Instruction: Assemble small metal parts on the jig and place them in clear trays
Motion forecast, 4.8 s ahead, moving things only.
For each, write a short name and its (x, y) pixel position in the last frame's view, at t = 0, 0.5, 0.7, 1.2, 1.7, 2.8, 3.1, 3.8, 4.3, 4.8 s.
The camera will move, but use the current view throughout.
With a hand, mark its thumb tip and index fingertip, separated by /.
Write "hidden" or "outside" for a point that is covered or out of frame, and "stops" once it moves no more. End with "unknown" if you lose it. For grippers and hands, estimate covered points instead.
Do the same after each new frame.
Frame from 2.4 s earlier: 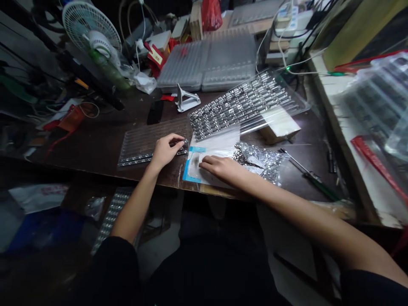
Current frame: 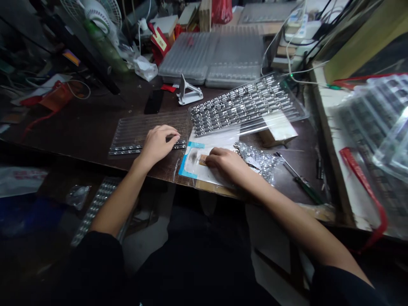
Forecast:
small shiny metal part: hidden hidden (198, 133) (209, 159) (208, 158) (216, 160) (215, 159) (197, 158) (174, 135) (174, 140)
left hand: (178, 135)/(180, 137) (199, 133)/(198, 134) (198, 136)/(199, 134) (207, 159)/(209, 158) (204, 157)/(207, 157) (214, 161)/(215, 159) (214, 161)/(214, 159) (198, 162)/(196, 152) (171, 138)/(174, 135) (174, 136)/(176, 138)
right hand: (211, 163)/(207, 164) (214, 161)/(208, 160) (231, 159)/(230, 157) (231, 152)/(227, 153) (217, 155)/(212, 158) (228, 163)/(225, 163) (226, 163)/(223, 162) (214, 159)/(211, 160) (212, 163)/(206, 164) (213, 162)/(205, 161)

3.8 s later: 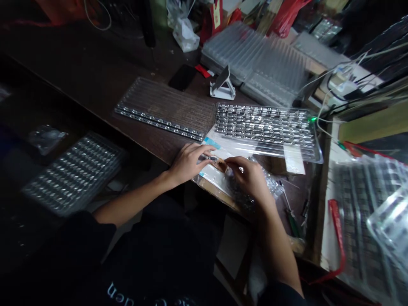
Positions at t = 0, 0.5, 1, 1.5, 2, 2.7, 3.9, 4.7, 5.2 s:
small shiny metal part: (212, 156) (198, 122) (196, 127) (196, 127) (196, 127) (196, 127) (196, 127) (196, 127) hidden
small shiny metal part: hidden hidden hidden (226, 130) (220, 158) (221, 163) (226, 164) (207, 152) (202, 127)
left hand: (212, 160)/(215, 150) (195, 124)/(198, 123) (194, 123)/(195, 126) (227, 133)/(228, 131) (219, 156)/(223, 157) (219, 162)/(221, 163) (226, 165)/(226, 164) (205, 154)/(207, 145) (202, 125)/(202, 127)
right hand: (229, 164)/(224, 163) (222, 166)/(216, 164) (224, 166)/(216, 162) (238, 172)/(233, 172) (242, 161)/(234, 159) (229, 164)/(222, 162) (239, 167)/(233, 164) (222, 166)/(214, 164) (239, 165)/(238, 162)

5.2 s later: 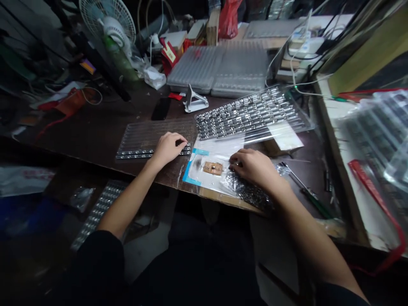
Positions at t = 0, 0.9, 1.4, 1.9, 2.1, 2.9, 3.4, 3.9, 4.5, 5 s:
small shiny metal part: hidden (220, 144) (213, 167) (212, 167) (205, 162) (211, 167) (212, 166) (213, 168) (207, 165) (215, 164)
left hand: (185, 142)/(187, 143) (216, 146)/(218, 144) (210, 166)/(212, 166) (210, 168)/(211, 167) (203, 162)/(205, 161) (208, 166)/(209, 165) (210, 167)/(211, 166) (210, 169)/(211, 168) (205, 167)/(206, 165) (213, 165)/(213, 163)
right hand: (232, 164)/(230, 161) (232, 158)/(224, 159) (221, 165)/(215, 166) (220, 167)/(213, 168) (217, 167)/(213, 168) (220, 161)/(219, 162) (218, 163)/(217, 164) (219, 164)/(216, 162) (214, 170)/(210, 170) (228, 166)/(226, 162)

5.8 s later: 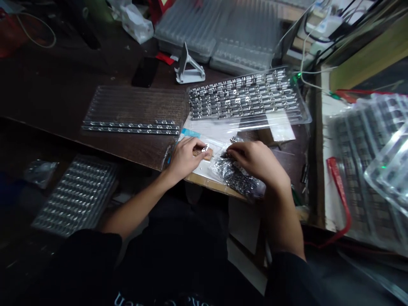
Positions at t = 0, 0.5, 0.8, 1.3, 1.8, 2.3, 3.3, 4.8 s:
clear plastic bag of tiny metal parts: (240, 174) (240, 167) (242, 167) (242, 166) (237, 163) (245, 169) stops
small shiny metal part: (207, 149) (206, 145) (207, 145) (207, 148) (208, 147) (207, 147) (202, 142) (170, 118)
left hand: (207, 152)/(206, 150) (200, 147)/(203, 145) (201, 147)/(204, 146) (201, 148)/(204, 147) (202, 148)/(205, 147) (202, 148)/(205, 146) (200, 138)/(200, 138) (168, 118)/(168, 119)
right hand: (230, 151)/(227, 154) (246, 157)/(244, 156) (250, 177)/(248, 171) (262, 171)/(259, 172) (235, 172)/(235, 177) (232, 148)/(222, 148) (230, 147)/(225, 148) (204, 155)/(201, 156)

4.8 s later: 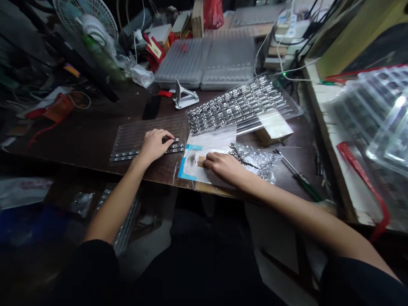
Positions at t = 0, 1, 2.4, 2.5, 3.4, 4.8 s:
small shiny metal part: hidden (217, 126) (206, 162) (200, 157) (213, 161) (178, 149)
left hand: (173, 140)/(174, 140) (218, 129)/(219, 127) (205, 163)/(205, 163) (199, 159)/(200, 159) (212, 161)/(212, 159) (174, 152)/(175, 149)
right hand: (209, 166)/(206, 167) (232, 149)/(221, 152) (211, 158)/(210, 159) (211, 160)/(208, 162) (222, 163)/(220, 164) (210, 166)/(204, 167)

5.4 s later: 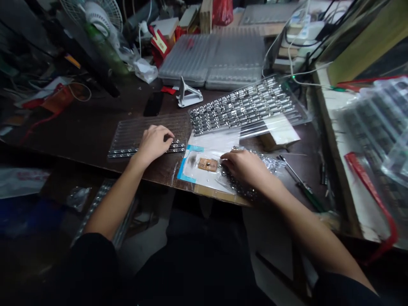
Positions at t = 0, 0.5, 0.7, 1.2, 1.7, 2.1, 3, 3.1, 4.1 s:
small shiny metal part: hidden hidden hidden (230, 123) (207, 161) (208, 164) (214, 160) (214, 161) (206, 161)
left hand: (171, 139)/(174, 139) (201, 136)/(202, 136) (208, 132)/(209, 131) (233, 125)/(232, 124) (203, 161)/(206, 160) (204, 165)/(207, 163) (212, 162)/(212, 161) (213, 163)/(213, 161) (203, 163)/(203, 161)
right hand: (225, 161)/(222, 162) (231, 153)/(223, 150) (221, 167)/(219, 163) (229, 162)/(227, 162) (223, 160)/(214, 160) (215, 164)/(210, 163) (224, 160)/(223, 160) (224, 160)/(224, 162) (212, 161)/(210, 163)

